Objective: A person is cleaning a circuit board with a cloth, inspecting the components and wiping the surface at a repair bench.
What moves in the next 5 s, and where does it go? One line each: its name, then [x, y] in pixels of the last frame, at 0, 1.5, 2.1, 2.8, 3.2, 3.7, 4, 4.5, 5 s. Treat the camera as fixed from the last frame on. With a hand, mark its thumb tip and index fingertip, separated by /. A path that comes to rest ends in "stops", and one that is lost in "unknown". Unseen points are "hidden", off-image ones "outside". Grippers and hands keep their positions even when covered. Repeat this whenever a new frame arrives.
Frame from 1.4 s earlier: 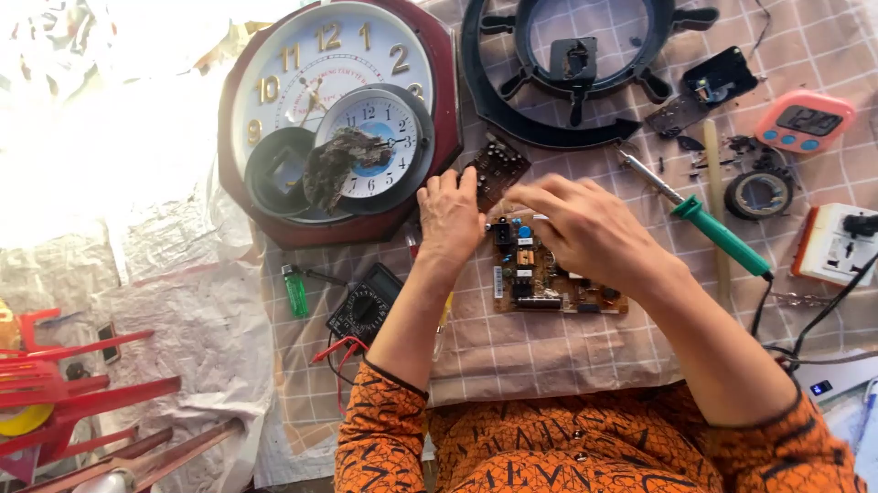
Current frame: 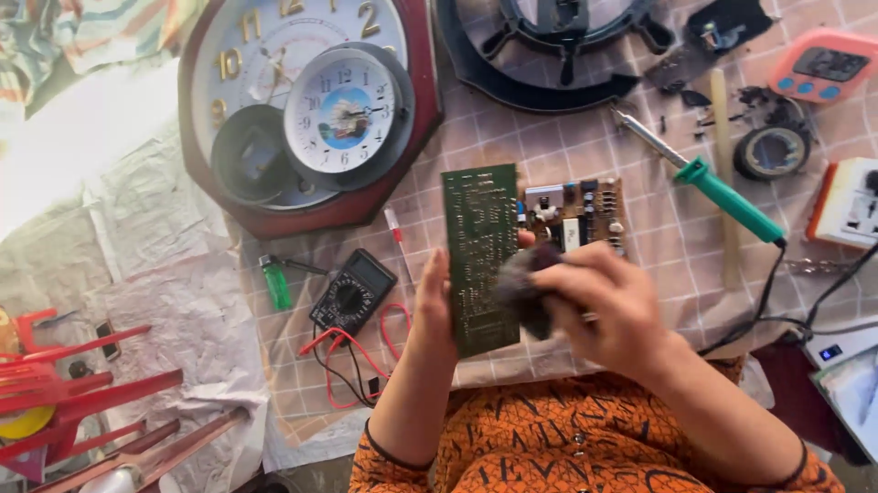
long green and brown circuit board: [481, 260] [500, 273] [514, 273] [519, 285] [518, 281] [523, 295] [522, 292] [518, 280] [508, 265]
dark crumpled cloth: [527, 289] [511, 271] [541, 227] [606, 225] [604, 209] [585, 236] [596, 239] [608, 236] [591, 228]
left hand: [440, 249]/[516, 230] [468, 267]/[516, 261] [483, 250]/[538, 257] [484, 273]/[556, 274] [502, 274]/[552, 271] [506, 285]/[557, 297] [511, 288]/[553, 292] [482, 259]/[550, 263] [461, 230]/[550, 256]
right hand: [553, 297]/[541, 277] [535, 263]/[524, 252] [567, 217]/[551, 223] [600, 204]/[597, 192] [591, 194]/[584, 186] [561, 232]/[555, 231] [582, 239]/[575, 225] [597, 240]/[608, 217] [595, 225]/[593, 216]

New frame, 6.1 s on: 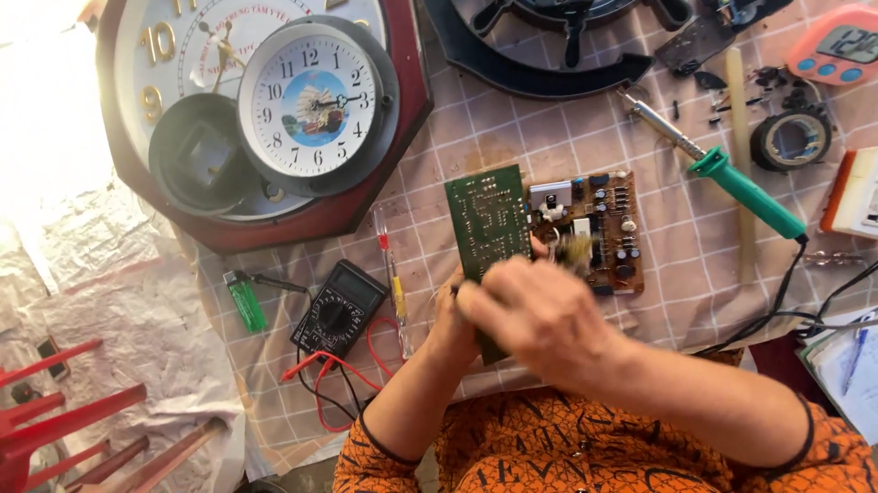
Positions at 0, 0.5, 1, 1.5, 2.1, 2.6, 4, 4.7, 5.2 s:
long green and brown circuit board: [494, 257] [483, 258] [458, 253] [441, 245] [404, 262] [399, 285] [534, 301] [550, 310] [546, 301]
dark crumpled cloth: [565, 256] [477, 296] [522, 334] [512, 312] [514, 338] [500, 359] [579, 297] [613, 244] [600, 274]
left hand: [469, 239]/[508, 239] [471, 270]/[518, 241] [426, 250]/[499, 225] [419, 262]/[479, 226] [369, 294]/[435, 237] [372, 329]/[439, 256] [545, 297]/[539, 296] [555, 317]/[548, 317] [555, 312]/[550, 311]
right hand: [474, 290]/[458, 289] [481, 274]/[468, 274] [530, 333]/[514, 316] [491, 336]/[472, 320] [497, 344]/[501, 332] [484, 318]/[471, 309] [569, 293]/[554, 270] [600, 236]/[601, 221] [576, 259]/[559, 238]

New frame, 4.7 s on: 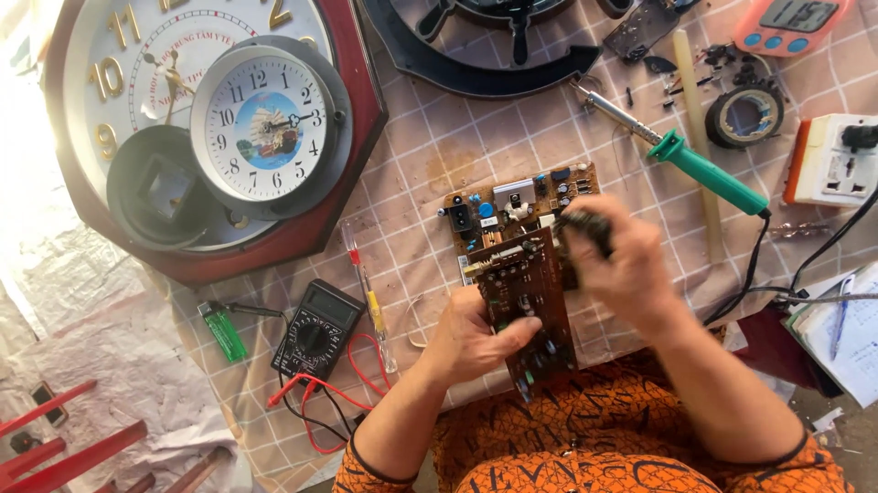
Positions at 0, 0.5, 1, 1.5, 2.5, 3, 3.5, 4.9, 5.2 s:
long green and brown circuit board: [525, 312] [520, 304] [509, 306] [498, 297] [468, 265] [487, 268] [491, 277] [531, 313] [522, 284]
dark crumpled cloth: [582, 240] [570, 271] [740, 241] [672, 265] [581, 296] [596, 291] [615, 275] [641, 266] [594, 276]
left hand: [531, 319]/[523, 319] [530, 314]/[524, 314] [511, 303]/[508, 299] [517, 281]/[515, 282] [473, 274]/[460, 245] [497, 284]/[479, 238] [497, 288]/[483, 254] [503, 324]/[526, 317] [512, 291]/[542, 290]
right hand: [568, 232]/[567, 218] [545, 258]/[527, 239] [764, 217]/[794, 208] [547, 294]/[524, 292] [568, 308]/[573, 272] [585, 302]/[558, 250] [598, 275]/[578, 254] [641, 263]/[612, 218] [593, 266]/[579, 258]

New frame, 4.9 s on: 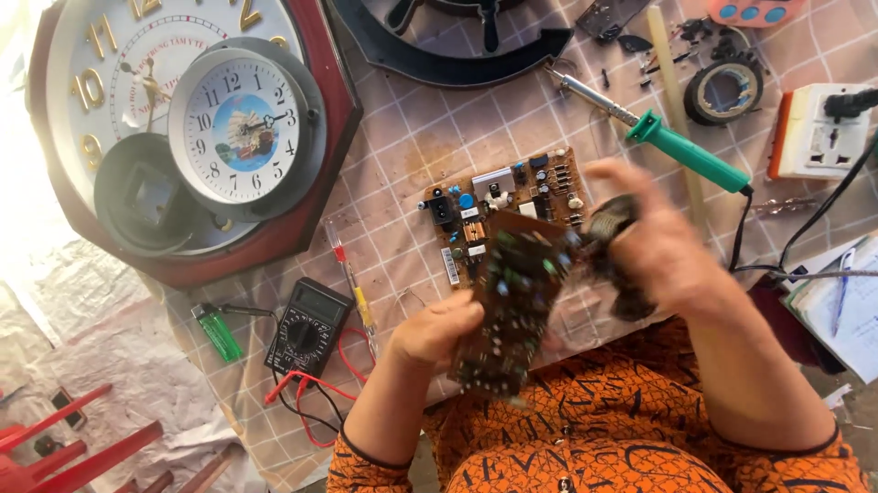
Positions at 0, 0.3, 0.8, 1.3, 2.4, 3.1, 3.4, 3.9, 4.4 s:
long green and brown circuit board: [512, 304] [497, 275] [493, 280] [498, 281] [485, 269] [472, 274] [490, 286] [497, 286] [498, 280]
dark crumpled cloth: [612, 252] [568, 264] [566, 257] [527, 234] [499, 314] [655, 273] [506, 270] [514, 266] [523, 249]
left hand: [484, 316]/[508, 308] [488, 283]/[518, 280] [497, 301]/[526, 289] [492, 308]/[531, 285] [490, 309]/[504, 284] [490, 310]/[518, 275] [509, 326]/[525, 315] [510, 323]/[520, 314] [514, 315]/[514, 305]
right hand: [611, 249]/[582, 205] [568, 255]/[553, 247] [565, 252]/[543, 248] [535, 250]/[504, 228] [519, 322]/[490, 289] [642, 313]/[699, 237] [518, 250]/[474, 211] [531, 251]/[466, 207] [548, 250]/[484, 195]

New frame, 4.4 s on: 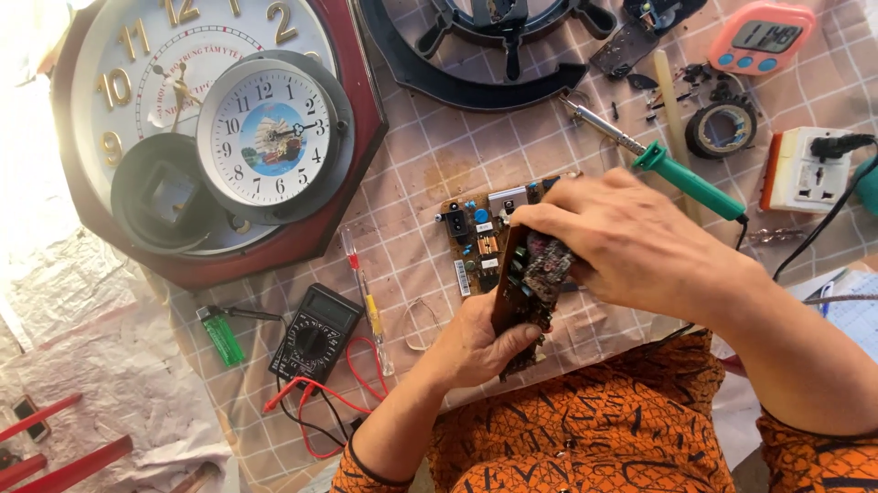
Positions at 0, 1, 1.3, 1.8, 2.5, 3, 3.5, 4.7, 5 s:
long green and brown circuit board: [520, 294] [469, 236] [512, 196] [464, 129] [420, 208] [401, 220] [386, 225] [450, 223] [485, 236]
dark crumpled cloth: [547, 266] [677, 215] [627, 194] [643, 175] [581, 236] [522, 259] [525, 316] [527, 289] [540, 275]
left hand: [537, 328]/[533, 320] [423, 237]/[492, 200] [484, 206]/[531, 183] [439, 139]/[499, 108] [393, 216]/[445, 172] [384, 230]/[414, 183] [356, 252]/[396, 185] [425, 249]/[482, 193] [453, 276]/[510, 219]
right hand: [570, 268]/[514, 213] [686, 224]/[681, 193] [618, 198]/[609, 175] [641, 184]/[625, 158] [568, 231]/[562, 215] [550, 266]/[517, 240] [517, 318]/[498, 284] [563, 288]/[520, 254] [543, 269]/[519, 243]

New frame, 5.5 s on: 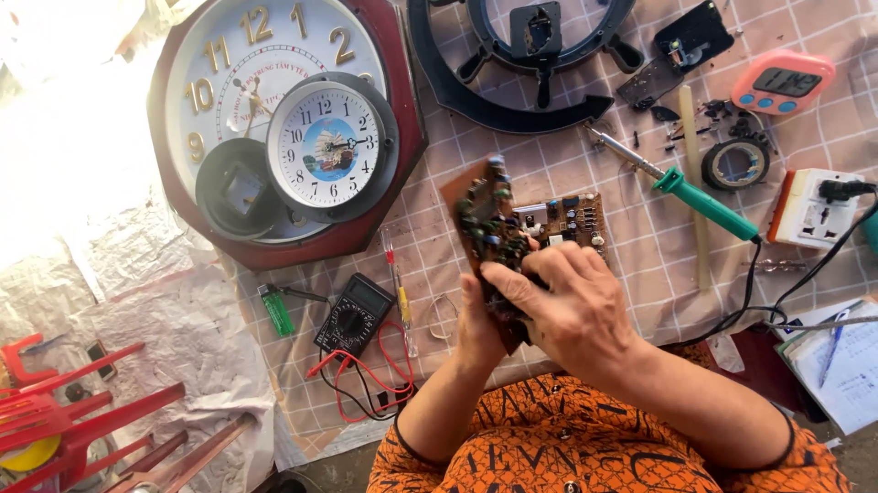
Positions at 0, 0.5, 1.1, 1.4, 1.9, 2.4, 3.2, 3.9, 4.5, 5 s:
long green and brown circuit board: [494, 255] [483, 264] [502, 276] [517, 276] [507, 262] [492, 258] [456, 249] [466, 278] [450, 275] [480, 276]
dark crumpled cloth: [510, 294] [606, 311] [562, 246] [501, 284] [524, 278] [500, 293] [494, 305] [521, 292] [588, 304] [582, 289]
left hand: [465, 263]/[531, 250] [441, 275]/[514, 244] [470, 280]/[523, 270] [480, 278]/[517, 287] [467, 263]/[523, 271] [477, 281]/[524, 262] [450, 291]/[466, 228] [510, 301]/[440, 229] [503, 309]/[430, 246] [511, 301]/[441, 248]
right hand: [526, 286]/[486, 265] [612, 300]/[575, 281] [564, 240]/[555, 220] [505, 264]/[494, 260] [524, 276]/[528, 252] [507, 293]/[482, 265] [505, 311]/[475, 295] [527, 301]/[503, 282] [581, 308]/[591, 293] [574, 281]/[574, 268]

